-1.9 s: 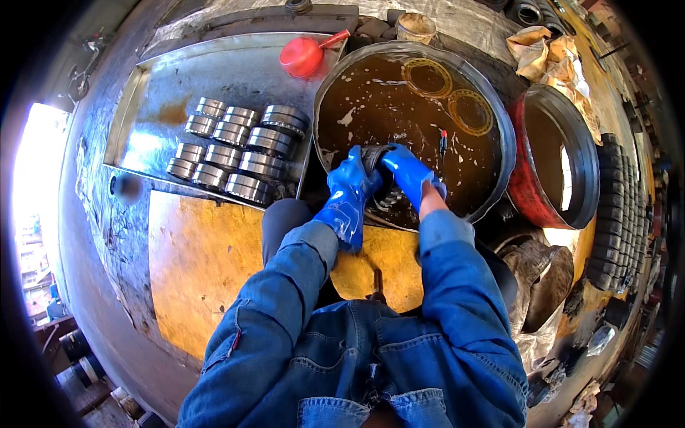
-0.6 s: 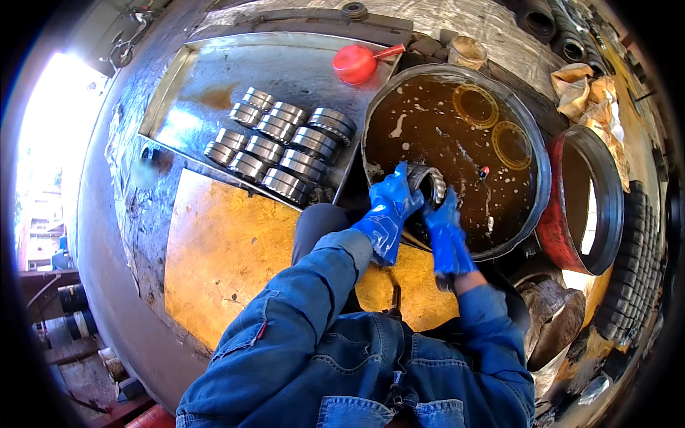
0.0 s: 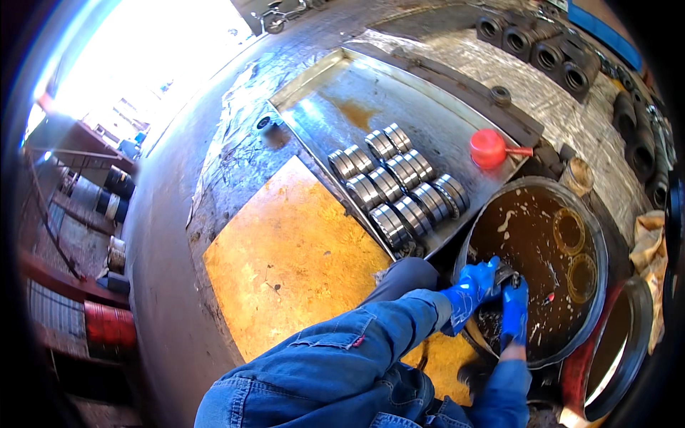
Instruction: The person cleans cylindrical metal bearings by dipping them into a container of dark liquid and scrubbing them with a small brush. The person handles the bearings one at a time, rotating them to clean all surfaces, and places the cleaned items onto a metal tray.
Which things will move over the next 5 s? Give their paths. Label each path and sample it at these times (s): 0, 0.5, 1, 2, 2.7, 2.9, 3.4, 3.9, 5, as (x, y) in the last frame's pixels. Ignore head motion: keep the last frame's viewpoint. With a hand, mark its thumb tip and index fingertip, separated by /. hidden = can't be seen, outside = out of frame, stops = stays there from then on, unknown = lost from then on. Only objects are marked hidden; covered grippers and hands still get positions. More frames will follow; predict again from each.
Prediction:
left hand: (499, 284)/(502, 262) (499, 285)/(498, 260) (500, 285)/(497, 261) (491, 281)/(492, 259) (492, 281)/(494, 251) stops
right hand: (505, 287)/(516, 280) (507, 287)/(518, 282) (505, 287)/(518, 284) (490, 290)/(509, 288) (503, 278)/(515, 269) (488, 293)/(514, 294) (493, 291)/(517, 294) (494, 288)/(517, 290) (489, 290)/(516, 293)

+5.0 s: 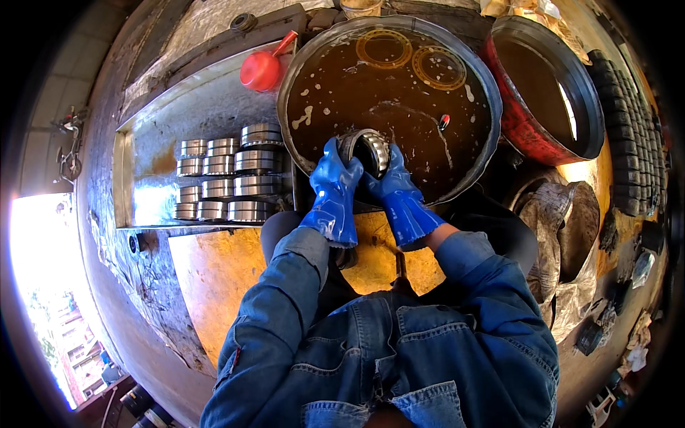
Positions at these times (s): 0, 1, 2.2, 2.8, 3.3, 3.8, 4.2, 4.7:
steel roller bearing: (366, 153) (372, 151) (362, 159) (360, 157) (366, 155) (363, 157) (372, 148) (377, 141)
left hand: (356, 159)/(334, 139) (358, 159)/(335, 138) (346, 153)/(330, 134) (347, 125)/(352, 135) (356, 126)/(355, 136) (357, 127)/(363, 140) (384, 155)/(353, 131) (381, 157)/(363, 129)
right hand: (368, 168)/(399, 143) (369, 160)/(392, 138) (393, 178)/(395, 172) (371, 176)/(369, 170) (357, 154)/(356, 159) (357, 186)/(357, 176) (379, 184)/(388, 176) (434, 135)/(443, 142)

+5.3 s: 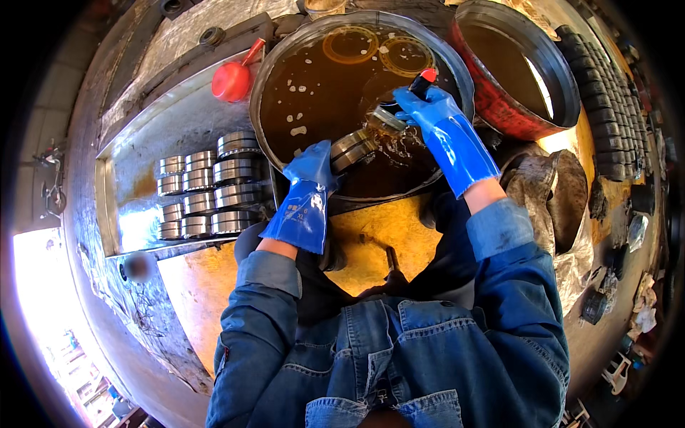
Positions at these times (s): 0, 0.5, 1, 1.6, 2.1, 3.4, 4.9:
steel roller bearing: (351, 151) (336, 152) (362, 150) (354, 145) (359, 144) (330, 151) (346, 138)
brush with red-tipped black handle: (401, 105) (389, 120) (399, 118) (409, 123) (410, 110) (399, 122) (400, 98)
left hand: (345, 174)/(334, 149) (327, 174)/(322, 146) (358, 159)/(354, 136) (343, 164)/(342, 136) (359, 158)/(354, 141) (327, 177)/(319, 146) (310, 125)/(324, 125)
right hand: (401, 94)/(402, 100) (380, 113)/(378, 122) (387, 119)/(390, 126) (392, 120)/(388, 129) (399, 103)/(386, 115) (393, 116)/(384, 131) (323, 168)/(323, 158)

